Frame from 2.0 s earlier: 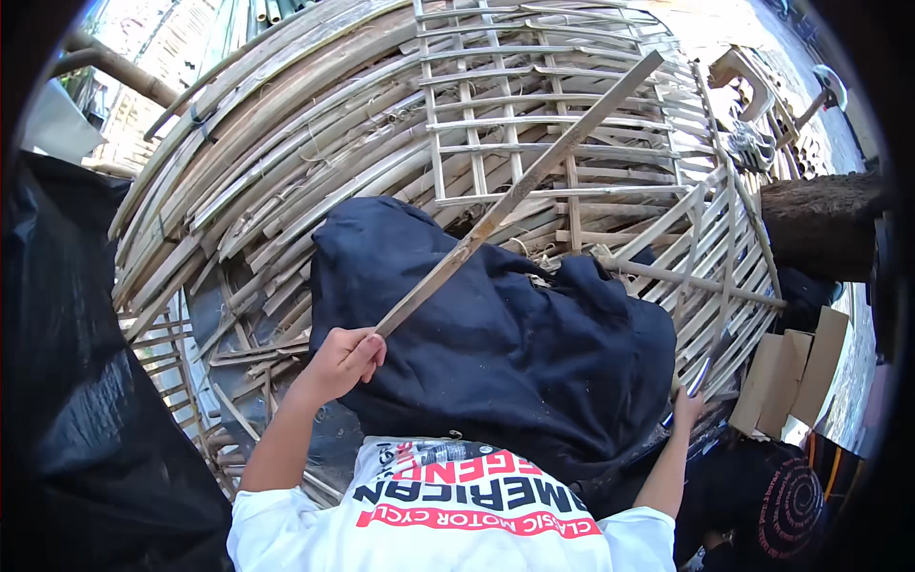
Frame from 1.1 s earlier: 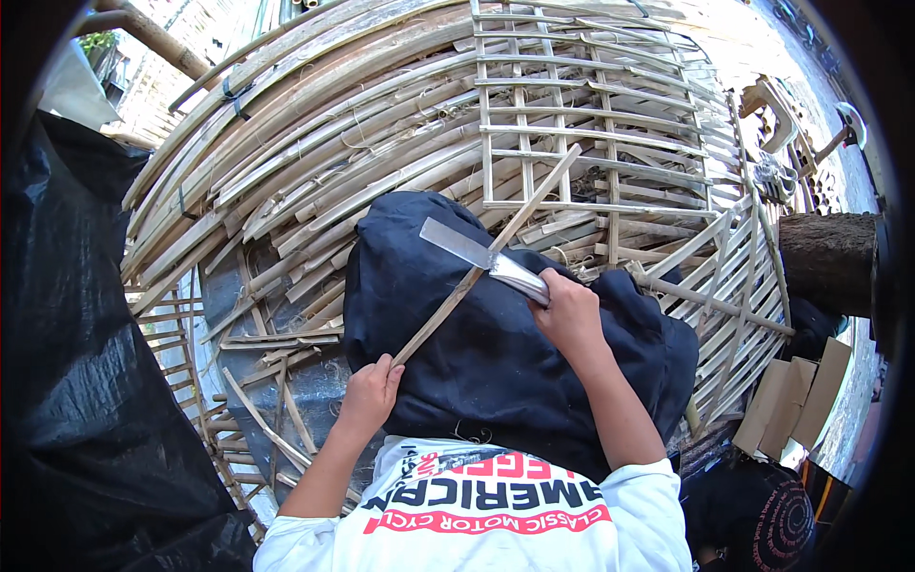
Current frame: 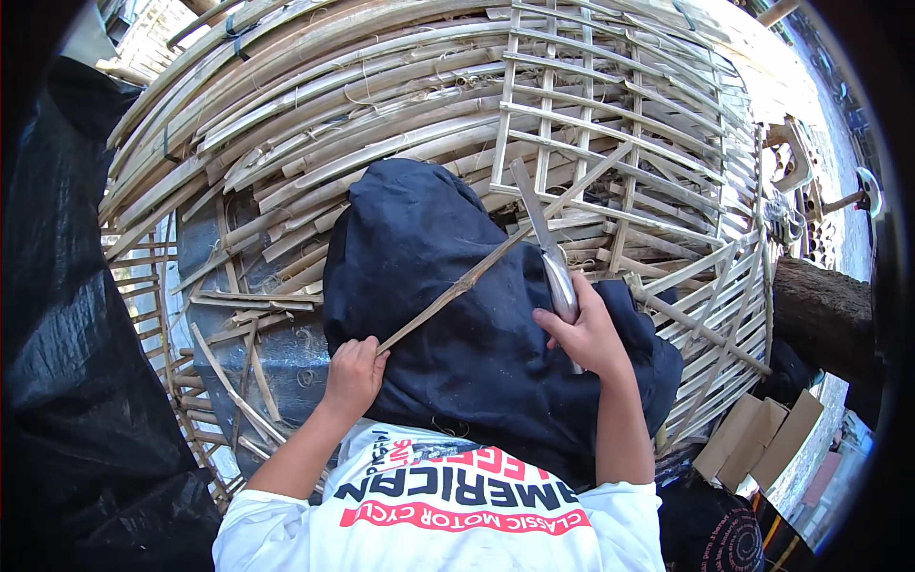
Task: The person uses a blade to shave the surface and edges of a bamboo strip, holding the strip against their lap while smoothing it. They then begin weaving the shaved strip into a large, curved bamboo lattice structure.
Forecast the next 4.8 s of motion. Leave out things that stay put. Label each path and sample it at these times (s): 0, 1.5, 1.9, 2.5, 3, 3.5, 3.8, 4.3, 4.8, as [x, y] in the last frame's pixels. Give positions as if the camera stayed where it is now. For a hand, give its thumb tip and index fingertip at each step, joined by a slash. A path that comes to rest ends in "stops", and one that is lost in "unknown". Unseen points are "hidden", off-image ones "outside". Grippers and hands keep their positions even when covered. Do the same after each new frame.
metal-handled broad knife: [552, 256] [582, 249] [578, 260] [561, 275] [549, 281] [559, 270] [530, 298] [520, 300] [563, 275]
right hand: [541, 313]/[555, 290] [584, 285]/[593, 273] [578, 300]/[586, 290] [566, 316]/[575, 304] [558, 322]/[568, 312] [557, 317]/[564, 308] [533, 338]/[546, 325] [524, 346]/[535, 332] [543, 327]/[554, 318]

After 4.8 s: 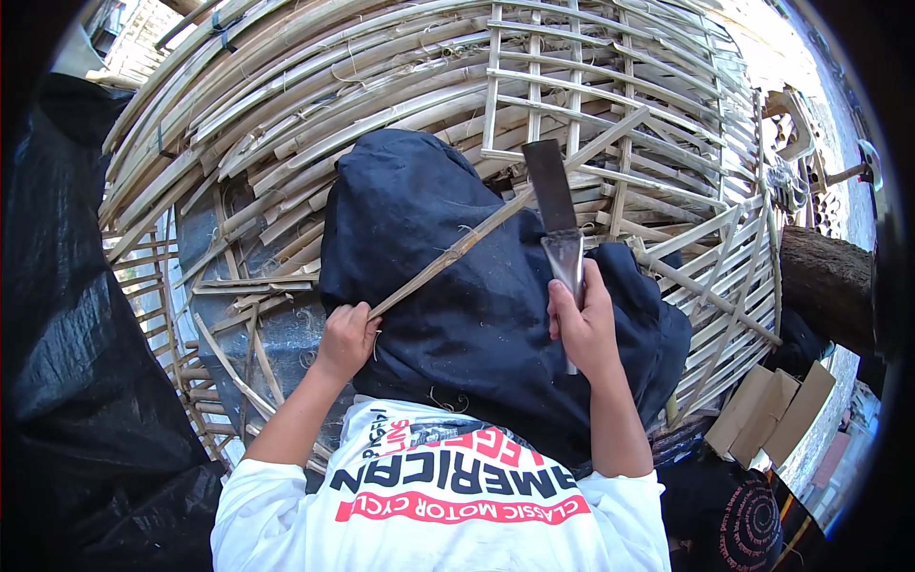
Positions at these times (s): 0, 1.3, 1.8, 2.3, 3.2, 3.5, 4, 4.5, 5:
long flat bamboo strip: [456, 250] [461, 253] [470, 261] [469, 264] [469, 251] stops
metal-handled broad knife: [562, 236] [536, 260] [483, 322] [526, 294] [545, 260] [545, 261] [543, 266] [537, 271] [522, 269]
right hand: [543, 290]/[555, 281] [523, 316]/[535, 300] [494, 356]/[500, 356] [526, 325]/[540, 315] [518, 312]/[532, 300] [516, 309]/[529, 303] [516, 320]/[534, 308] stops

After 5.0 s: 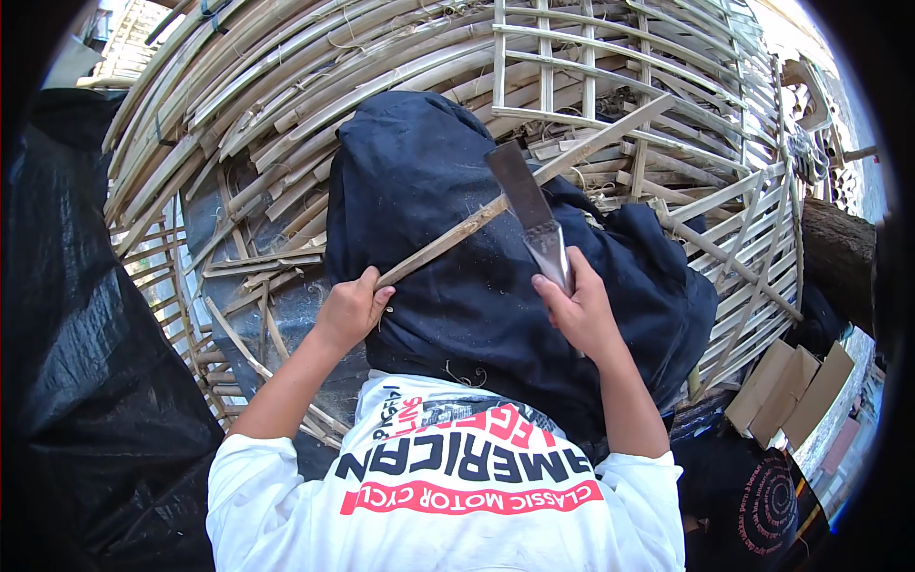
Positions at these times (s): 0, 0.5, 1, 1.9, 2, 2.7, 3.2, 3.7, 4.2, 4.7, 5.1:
long flat bamboo strip: [480, 217] [481, 224] [473, 222] [449, 217] [449, 217] [472, 224] [487, 228] [480, 229] [481, 213] [481, 219] [485, 209]
metal-handled broad knife: [540, 230] [549, 235] [526, 253] [551, 220] [571, 205] [533, 216] [710, 161] [540, 228] [555, 199] [700, 184] [558, 197]
right hand: [531, 286]/[547, 272] [541, 294]/[560, 272] [534, 305]/[552, 282] [532, 287]/[545, 267] [549, 272]/[560, 252] [585, 242]/[585, 230] [699, 197]/[715, 201] [547, 260]/[579, 240] [571, 213]/[604, 198] [684, 208]/[689, 217] [560, 222]/[601, 214]

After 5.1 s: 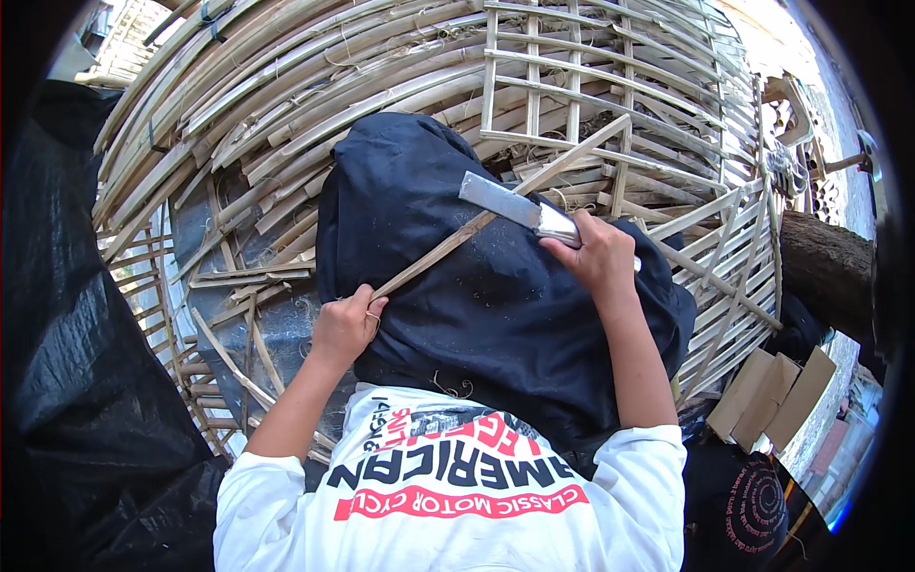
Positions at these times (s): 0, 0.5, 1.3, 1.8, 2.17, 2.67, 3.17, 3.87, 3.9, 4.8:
long flat bamboo strip: [469, 229] [465, 227] [455, 228] [446, 237] [453, 243] [452, 247] [455, 246] [447, 255] [448, 255] [432, 250]
metal-handled broad knife: [539, 217] [687, 214] [722, 187] [635, 159] [639, 193] [590, 222] [604, 228] [582, 234] [594, 226] [578, 242]
left hand: [385, 298]/[367, 304] [384, 298]/[367, 303] [378, 295]/[363, 301] [376, 298]/[361, 305] [376, 298]/[361, 303] [370, 299]/[356, 304] [375, 296]/[357, 301] [370, 299]/[352, 304] [370, 298]/[352, 304] [361, 298]/[348, 297]
right hand: [541, 241]/[581, 233] [676, 237]/[683, 250] [714, 195]/[714, 224] [644, 194]/[613, 214] [655, 217]/[618, 240] [600, 244]/[574, 271] [621, 250]/[590, 276] [599, 253]/[571, 280] [604, 251]/[573, 277] [577, 277]/[556, 299]

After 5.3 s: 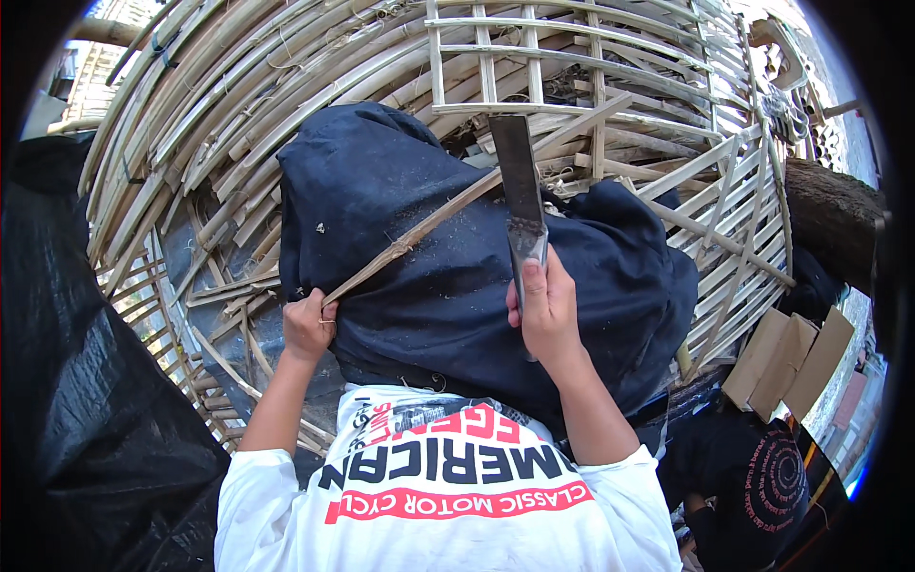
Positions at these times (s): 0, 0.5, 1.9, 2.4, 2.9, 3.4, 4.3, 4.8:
long flat bamboo strip: [405, 243] [408, 236] [439, 221] [428, 217] [443, 210] [445, 202] [424, 202] [441, 192]
metal-handled broad knife: [526, 226] [532, 230] [681, 144] [496, 207] [621, 183] [642, 125] [483, 201] [662, 146]
left hand: [334, 298]/[324, 294] [335, 296]/[323, 300] [345, 277]/[334, 306] stops
right hand: [530, 254]/[520, 272] [537, 263]/[520, 278] [664, 160]/[670, 180] [490, 232]/[536, 214] [594, 205]/[612, 213] [619, 144]/[640, 167] [493, 221]/[538, 215] [645, 167]/[648, 192]

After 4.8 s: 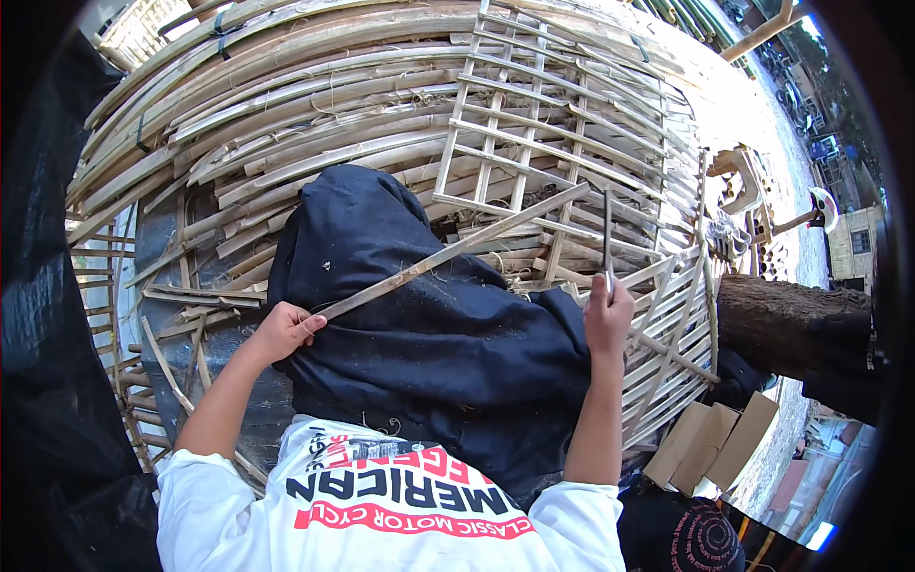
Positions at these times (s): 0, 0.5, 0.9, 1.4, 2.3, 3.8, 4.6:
long flat bamboo strip: [422, 267] [413, 263] [418, 258] [405, 272] [410, 261] [412, 96] [374, 212]
metal-handled broad knife: [608, 259] [469, 261] [647, 244] [456, 269] [466, 264] [478, 362] [596, 377]
left hand: [325, 319]/[309, 343] [327, 316]/[310, 341] [331, 316]/[317, 343] [332, 327]/[311, 340] [325, 317]/[309, 334] [398, 283]/[435, 295] [449, 344]/[456, 335]
right hand: [591, 273]/[590, 295] [469, 281]/[501, 277] [636, 255]/[638, 281] [453, 292]/[487, 297] [472, 280]/[505, 285] [433, 386]/[457, 383] [528, 371]/[552, 373]

